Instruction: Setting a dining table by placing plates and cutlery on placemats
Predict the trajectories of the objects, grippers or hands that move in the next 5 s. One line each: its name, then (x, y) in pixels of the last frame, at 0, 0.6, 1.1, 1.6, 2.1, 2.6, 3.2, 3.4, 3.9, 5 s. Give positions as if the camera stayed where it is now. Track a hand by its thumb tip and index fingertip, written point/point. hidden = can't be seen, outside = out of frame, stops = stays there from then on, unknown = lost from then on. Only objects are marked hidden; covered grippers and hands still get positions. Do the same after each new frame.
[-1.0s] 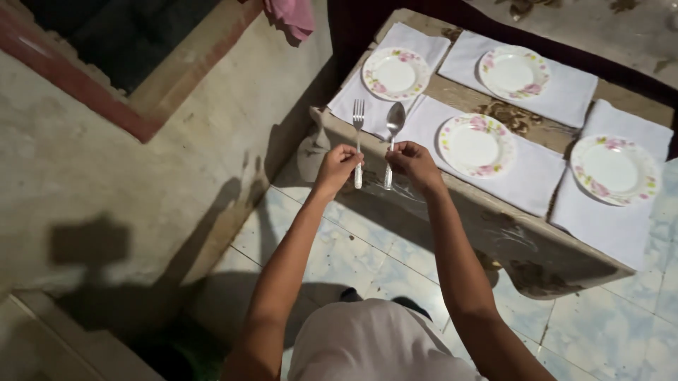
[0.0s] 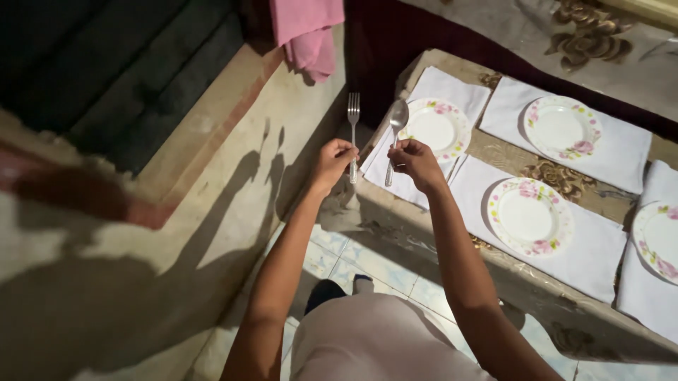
silver fork: (353, 135) (370, 74) (431, 72) (472, 68) (489, 60) (497, 60) (492, 59) (487, 63) (475, 72) (469, 74)
silver spoon: (394, 141) (410, 95) (451, 104) (486, 103) (491, 95) (483, 96) (470, 108) (462, 111) (443, 122) (434, 128)
left hand: (355, 147)/(352, 145) (367, 85)/(366, 85) (426, 81)/(426, 81) (464, 73)/(465, 73) (480, 61)/(480, 63) (487, 59)/(489, 62) (482, 57)/(483, 59) (478, 61)/(479, 64) (468, 71)/(470, 74) (461, 72)/(464, 73)
right hand: (388, 150)/(394, 148) (400, 100)/(406, 102) (442, 106)/(446, 109) (476, 102)/(480, 107) (480, 92)/(483, 97) (475, 89)/(477, 98) (465, 100)/(465, 110) (457, 103)/(458, 113) (438, 114)/(439, 122) (430, 119)/(432, 132)

